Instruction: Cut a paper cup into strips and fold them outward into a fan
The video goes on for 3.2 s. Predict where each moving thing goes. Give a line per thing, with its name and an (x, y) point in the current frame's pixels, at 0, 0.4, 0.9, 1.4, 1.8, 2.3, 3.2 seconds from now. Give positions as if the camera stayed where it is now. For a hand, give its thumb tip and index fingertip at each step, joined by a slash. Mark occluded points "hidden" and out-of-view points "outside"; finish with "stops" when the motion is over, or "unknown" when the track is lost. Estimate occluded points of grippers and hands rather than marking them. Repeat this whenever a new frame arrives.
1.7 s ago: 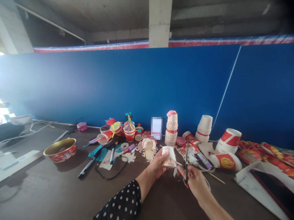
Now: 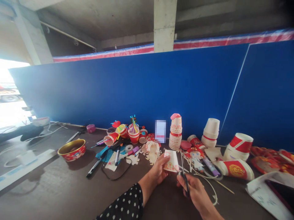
white paper cup with red print: (171, 161) (167, 154) (162, 151) (165, 153) (166, 153) (168, 154) (169, 154)
black-handled scissors: (184, 175) (182, 174) (178, 183) stops
left hand: (170, 156)/(172, 154) (163, 149)/(168, 151) (160, 146)/(165, 147) (163, 148)/(166, 145) (164, 149)/(166, 144) stops
right hand: (177, 176)/(179, 187) (177, 176)/(178, 188) (173, 182)/(175, 198) (170, 186)/(181, 201) (170, 187)/(183, 198) (170, 184)/(181, 197) (171, 184)/(180, 198)

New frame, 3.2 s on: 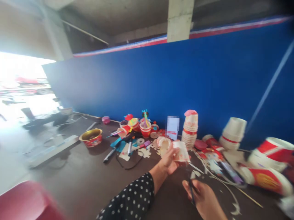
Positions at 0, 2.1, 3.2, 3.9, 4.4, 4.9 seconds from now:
black-handled scissors: (190, 182) (189, 179) (190, 175) stops
right hand: (182, 181)/(191, 196) (182, 179)/(186, 193) (183, 177)/(185, 190) (182, 177)/(184, 188) (182, 177)/(185, 188) (185, 174)/(187, 189)

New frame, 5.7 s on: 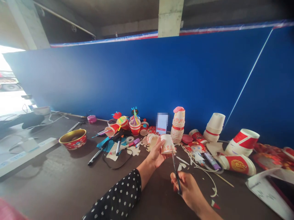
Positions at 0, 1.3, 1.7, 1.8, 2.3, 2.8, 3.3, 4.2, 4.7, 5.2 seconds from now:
white paper cup with red print: (168, 144) (171, 147) (171, 147) (171, 147) (172, 148) (173, 150) (173, 150) (173, 150) (170, 146) (172, 148)
left hand: (165, 140)/(167, 137) (169, 143)/(169, 138) (169, 143)/(168, 138) (169, 143)/(168, 137) (170, 144)/(170, 138) (172, 146)/(172, 140) (172, 145)/(172, 139) (171, 144)/(171, 139) (167, 141)/(167, 136) (169, 142)/(169, 138)

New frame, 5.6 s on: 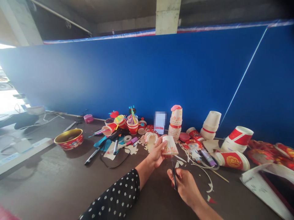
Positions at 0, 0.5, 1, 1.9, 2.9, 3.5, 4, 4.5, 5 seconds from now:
right hand: (167, 172)/(176, 184) (167, 171)/(174, 184) (167, 170)/(173, 183) (169, 168)/(175, 182) (169, 167)/(174, 180) (169, 166)/(174, 180) (170, 165)/(174, 180) (170, 167)/(174, 181) (166, 173)/(176, 185)

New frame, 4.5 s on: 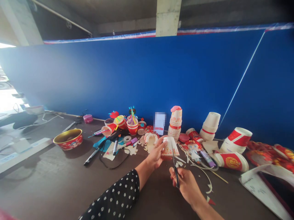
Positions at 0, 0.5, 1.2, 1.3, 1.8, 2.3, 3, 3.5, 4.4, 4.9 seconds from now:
right hand: (169, 168)/(174, 182) (166, 174)/(176, 186) (167, 171)/(176, 184) (167, 172)/(175, 184) (167, 171)/(175, 183) stops

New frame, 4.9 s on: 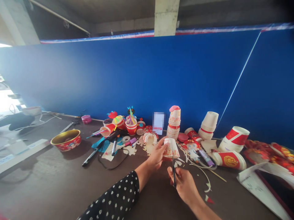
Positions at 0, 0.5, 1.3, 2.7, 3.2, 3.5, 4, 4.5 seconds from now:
white paper cup with red print: (171, 149) (171, 149) (171, 148) (171, 148) (170, 148) (169, 148) (166, 144) (165, 144)
left hand: (169, 143)/(168, 136) (169, 143)/(168, 136) (169, 143)/(168, 136) (167, 141)/(167, 136) (165, 141)/(170, 142) (165, 141)/(171, 143) (162, 138)/(167, 140) (161, 137)/(165, 139)

